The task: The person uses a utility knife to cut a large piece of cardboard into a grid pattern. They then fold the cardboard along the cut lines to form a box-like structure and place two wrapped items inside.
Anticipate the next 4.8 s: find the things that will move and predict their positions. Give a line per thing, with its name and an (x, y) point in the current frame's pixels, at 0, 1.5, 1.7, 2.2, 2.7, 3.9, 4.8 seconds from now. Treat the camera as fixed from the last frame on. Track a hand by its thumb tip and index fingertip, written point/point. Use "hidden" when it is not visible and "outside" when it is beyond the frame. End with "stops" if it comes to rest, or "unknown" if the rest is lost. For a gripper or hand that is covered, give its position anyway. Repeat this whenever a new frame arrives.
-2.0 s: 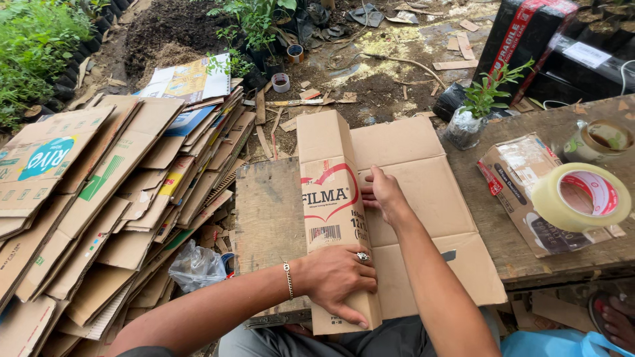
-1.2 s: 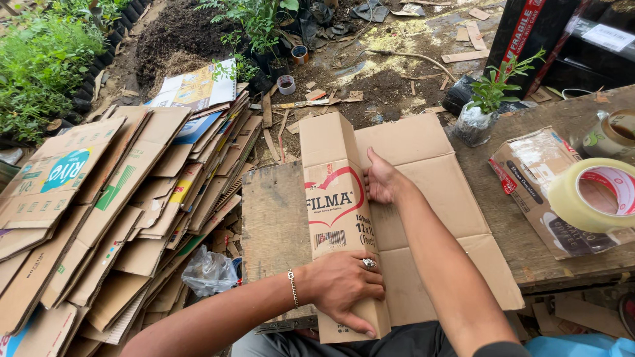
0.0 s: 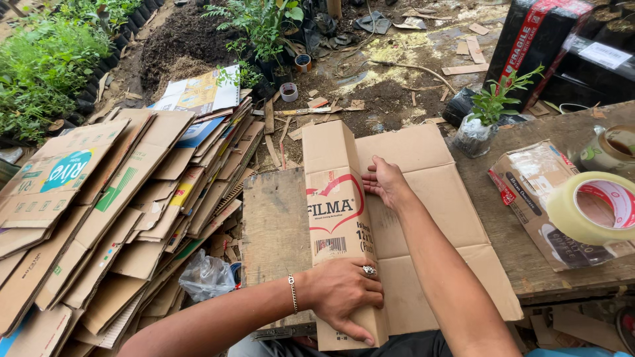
left hand: (368, 343)/(372, 305) (368, 343)/(372, 305) (370, 343)/(372, 305) (360, 285)/(358, 270) (315, 172)/(317, 165) (325, 228)/(310, 202) (310, 223)/(311, 209)
right hand: (375, 156)/(369, 167) (341, 202)/(359, 175) (342, 201)/(356, 175) (345, 200)/(354, 177) (342, 201)/(351, 176) (347, 203)/(353, 180) (351, 212)/(355, 205)

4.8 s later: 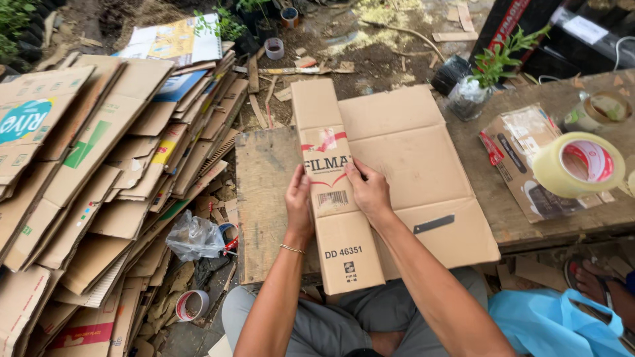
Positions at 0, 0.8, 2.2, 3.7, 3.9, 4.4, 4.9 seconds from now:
brown FILMA cardboard sheet: (363, 183) (354, 185) (375, 177) (385, 178) stops
dark utility knife blade: (434, 224) (434, 224) (434, 224) (468, 237) (505, 203) (496, 209) (502, 213)
left hand: (304, 177)/(303, 164) (297, 179)/(297, 166) (362, 180)/(324, 153) stops
right hand: (347, 164)/(349, 159) (344, 166)/(341, 159) (377, 167)/(383, 160) (485, 263)/(475, 253) (521, 227)/(521, 221) (513, 241)/(508, 221) (390, 207)/(382, 169)

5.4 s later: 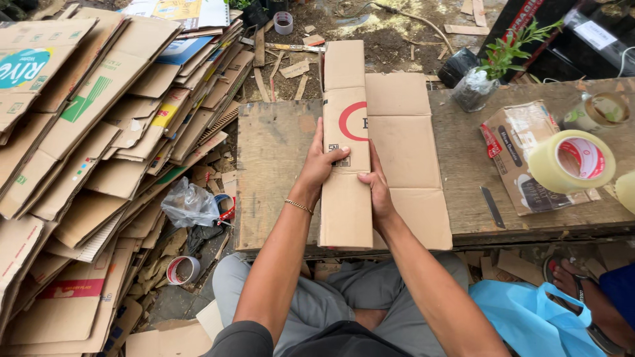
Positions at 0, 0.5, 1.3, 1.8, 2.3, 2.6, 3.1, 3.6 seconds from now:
brown FILMA cardboard sheet: (363, 149) (348, 157) (350, 159) (351, 150) (348, 155) stops
left hand: (347, 149)/(322, 118) (330, 157)/(307, 126) (334, 160)/(308, 125) (332, 50)/(316, 70) (330, 56)/(317, 74) (306, 126)/(305, 115) (330, 210)/(308, 179) (329, 212)/(314, 180)
right hand: (362, 177)/(364, 138) (344, 167)/(350, 141) (349, 116)/(348, 103) (348, 110)/(350, 98) (346, 111)/(349, 98) (345, 113)/(347, 98) (346, 117)/(352, 103) (340, 183)/(348, 160)

